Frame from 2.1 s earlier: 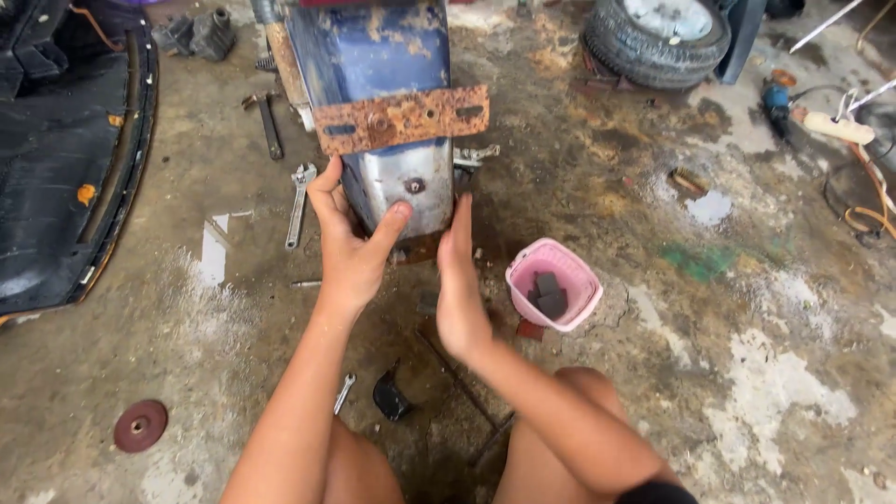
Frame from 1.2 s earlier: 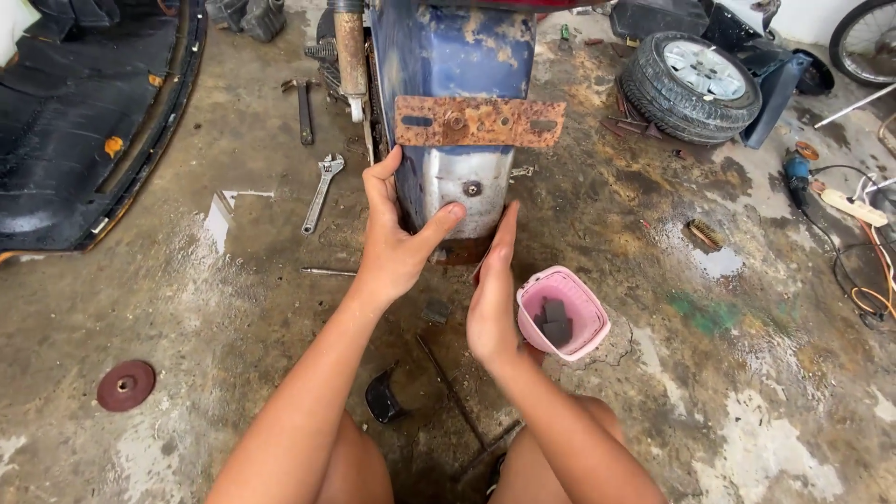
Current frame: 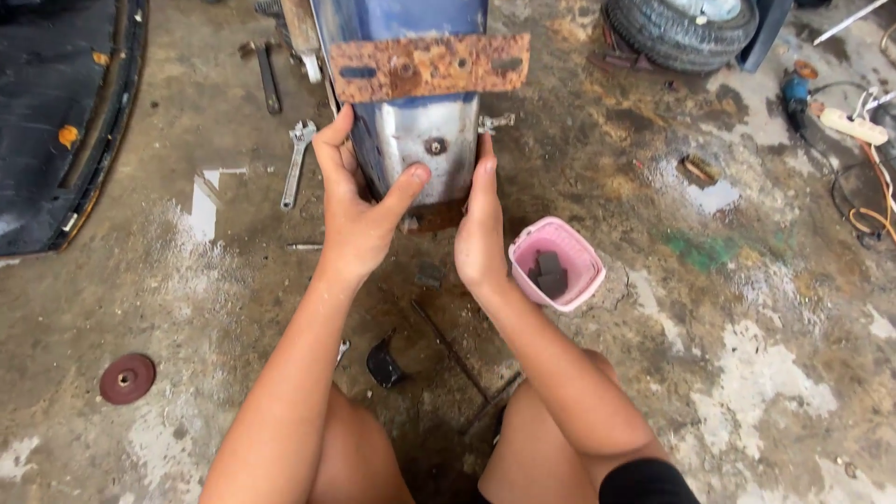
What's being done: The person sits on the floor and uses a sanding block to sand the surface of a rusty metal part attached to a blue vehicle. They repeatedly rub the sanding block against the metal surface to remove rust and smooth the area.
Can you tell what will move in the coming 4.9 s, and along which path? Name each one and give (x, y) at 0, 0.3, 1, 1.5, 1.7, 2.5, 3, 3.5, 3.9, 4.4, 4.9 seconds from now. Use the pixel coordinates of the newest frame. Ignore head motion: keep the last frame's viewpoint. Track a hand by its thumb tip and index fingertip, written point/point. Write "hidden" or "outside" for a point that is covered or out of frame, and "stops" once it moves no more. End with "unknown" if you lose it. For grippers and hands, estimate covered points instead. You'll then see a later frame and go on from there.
reddish-brown sandpaper piece: hidden hidden (482, 168) (473, 173) (475, 177) (479, 174) (478, 183) (481, 187) (470, 192) (475, 185) (466, 215)
left hand: (419, 173)/(347, 113) (421, 174)/(349, 113) (416, 176)/(347, 115) (409, 173)/(349, 115) (410, 177)/(350, 117) (409, 186)/(356, 128) (412, 186)/(359, 125) (409, 188)/(363, 126) (410, 183)/(358, 123) (410, 184)/(357, 126) (414, 187)/(360, 130)
right hand: (480, 164)/(484, 129) (475, 169)/(493, 138) (530, 160)/(486, 116) (483, 152)/(489, 121) (483, 132)/(489, 120) (534, 85)/(514, 137) (541, 101)/(513, 156) (541, 108)/(517, 155) (532, 106)/(498, 157) (528, 101)/(506, 149) (507, 131)/(505, 176)

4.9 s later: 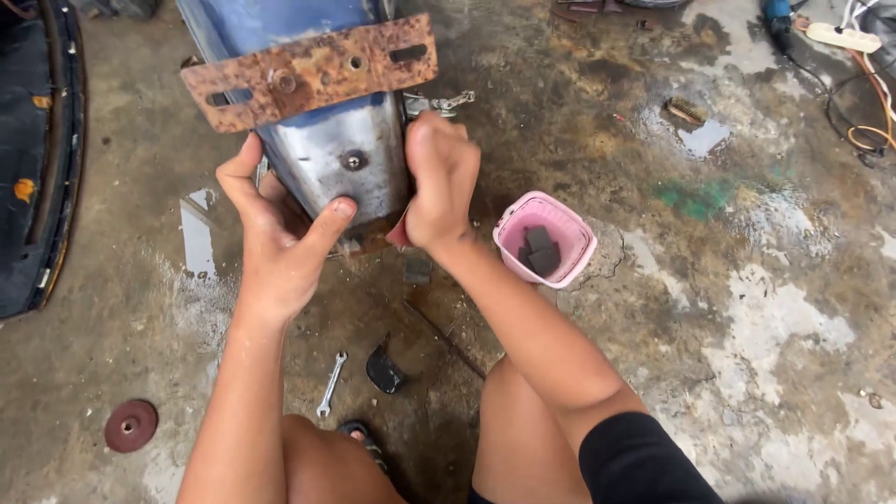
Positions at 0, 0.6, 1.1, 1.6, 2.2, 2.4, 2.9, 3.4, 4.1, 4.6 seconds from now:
reddish-brown sandpaper piece: (400, 230) (454, 185) (422, 197) (429, 201) (422, 228) stops
right hand: (424, 127)/(440, 175) (491, 92)/(472, 152) (463, 91)/(453, 148) (467, 107)/(460, 163) (456, 130)/(453, 183) (460, 119)/(444, 173) (464, 119)/(442, 173) (460, 117)/(449, 172) (461, 119)/(441, 176) (460, 123)/(453, 178)

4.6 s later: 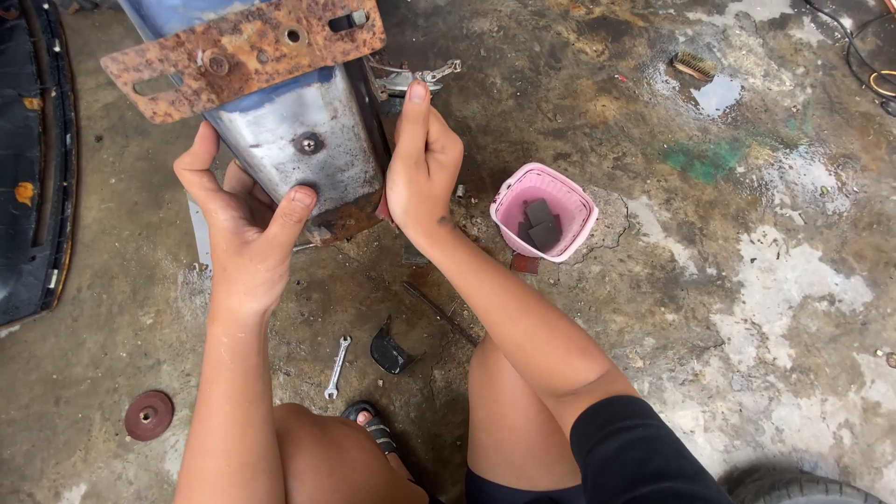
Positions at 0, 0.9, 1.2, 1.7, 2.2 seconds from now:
right hand: (417, 96)/(418, 156) (418, 80)/(430, 140) (423, 82)/(430, 142) (420, 85)/(422, 143) (414, 89)/(420, 151)

